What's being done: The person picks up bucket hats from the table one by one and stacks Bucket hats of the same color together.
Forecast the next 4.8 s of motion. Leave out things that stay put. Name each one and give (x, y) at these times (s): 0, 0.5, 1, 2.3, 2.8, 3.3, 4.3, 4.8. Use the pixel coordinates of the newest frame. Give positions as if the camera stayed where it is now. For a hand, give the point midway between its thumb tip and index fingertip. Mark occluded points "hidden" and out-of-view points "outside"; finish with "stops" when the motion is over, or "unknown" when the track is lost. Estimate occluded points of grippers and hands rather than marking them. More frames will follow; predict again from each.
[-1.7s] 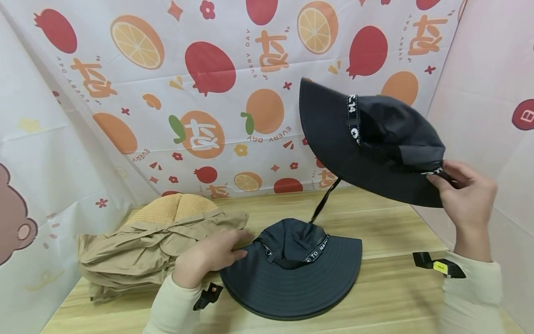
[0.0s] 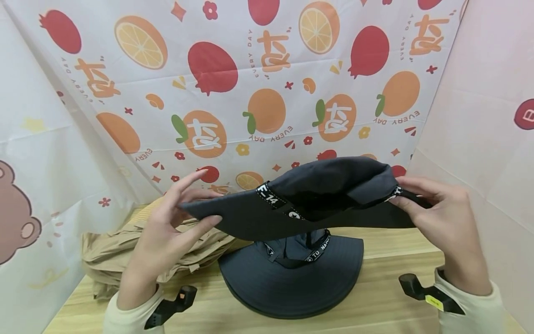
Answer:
black bucket hat with lettered band: (309, 199) (299, 208) (294, 215) (296, 247) (294, 250) (293, 254) (295, 259) (295, 259)
left hand: (201, 202) (205, 218) (197, 205) (219, 235) (214, 237) (214, 245) (228, 261) (237, 261)
right hand: (380, 190) (362, 192) (354, 211) (338, 219) (337, 225) (332, 224) (329, 223) (328, 232)

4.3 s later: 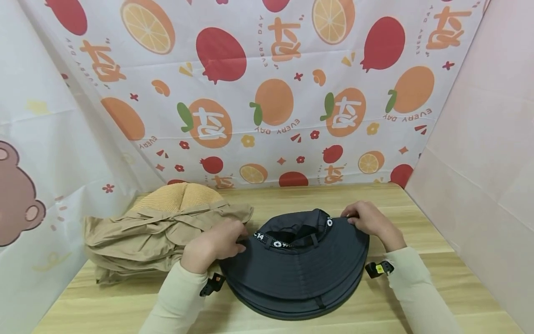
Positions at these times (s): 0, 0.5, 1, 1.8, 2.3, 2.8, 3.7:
left hand: (228, 250) (238, 251) (247, 259) stops
right hand: (332, 219) (330, 227) (316, 240) (315, 242) (311, 246) (310, 244) unknown

